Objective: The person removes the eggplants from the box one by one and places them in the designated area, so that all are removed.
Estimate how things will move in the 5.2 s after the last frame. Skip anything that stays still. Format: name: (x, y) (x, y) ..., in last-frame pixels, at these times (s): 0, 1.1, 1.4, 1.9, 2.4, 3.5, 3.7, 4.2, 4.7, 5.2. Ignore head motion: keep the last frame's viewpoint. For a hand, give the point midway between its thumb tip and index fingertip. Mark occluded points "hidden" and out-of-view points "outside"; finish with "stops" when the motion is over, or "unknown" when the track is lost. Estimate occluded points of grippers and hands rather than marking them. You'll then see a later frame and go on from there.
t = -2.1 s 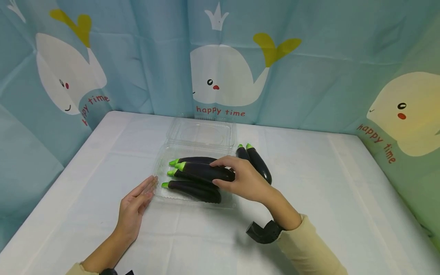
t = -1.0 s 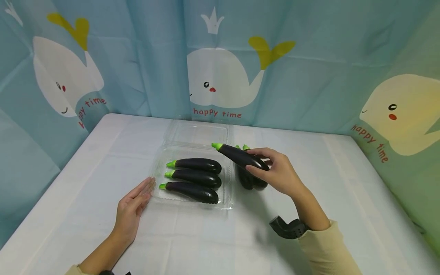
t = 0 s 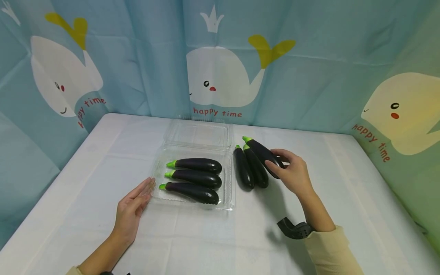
right hand: (277, 157) (280, 160) (281, 162) (280, 164) (281, 161) (251, 157) (239, 161) (219, 169) (205, 182) (200, 188)

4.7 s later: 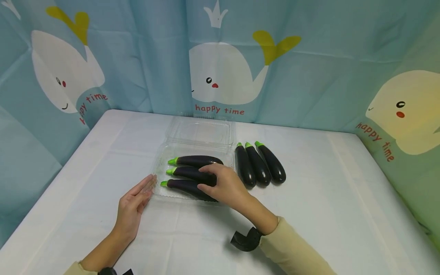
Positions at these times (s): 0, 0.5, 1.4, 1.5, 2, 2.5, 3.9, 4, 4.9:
dark purple eggplant with green stem: (192, 189) (193, 188) (190, 183) (190, 182) (212, 162) (238, 151) (290, 153) (289, 154) (284, 159)
right hand: (207, 179) (202, 186) (201, 185) (202, 184) (225, 164) (251, 154) (303, 152) (303, 153) (298, 160)

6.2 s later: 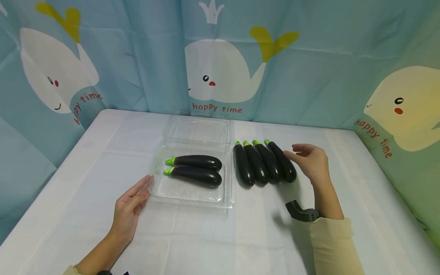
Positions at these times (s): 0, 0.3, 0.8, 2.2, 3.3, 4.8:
dark purple eggplant with green stem: (195, 176) (195, 176) (195, 176) (193, 174) (193, 168) (246, 144)
right hand: (298, 149) (289, 147) (266, 149) (208, 174) (210, 173) (260, 151)

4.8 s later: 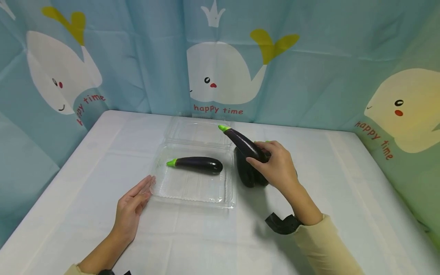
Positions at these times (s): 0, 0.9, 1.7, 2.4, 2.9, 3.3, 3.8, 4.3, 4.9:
dark purple eggplant with green stem: (246, 145) (283, 142) (297, 155) (295, 159) stops
right hand: (260, 152) (296, 148) (310, 157) (310, 161) (308, 163) (311, 161) (308, 152) (296, 148) (269, 149)

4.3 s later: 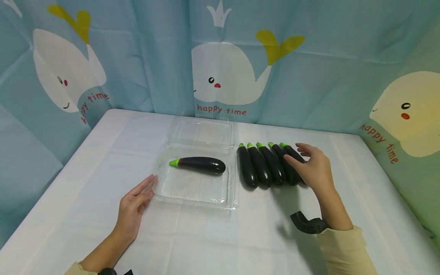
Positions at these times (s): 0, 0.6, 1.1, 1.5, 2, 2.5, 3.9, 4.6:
dark purple eggplant with green stem: (199, 164) (199, 164) (199, 164) (199, 164) (199, 163) (198, 164) (239, 141) (270, 138)
right hand: (300, 150) (272, 150) (243, 156) (227, 162) (217, 165) (216, 166) (255, 149) (286, 147)

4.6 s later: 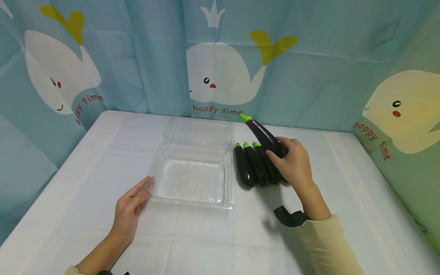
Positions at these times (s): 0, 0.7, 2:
dark purple eggplant with green stem: (265, 137) (302, 140) (308, 158)
right hand: (281, 146) (316, 148) (323, 164)

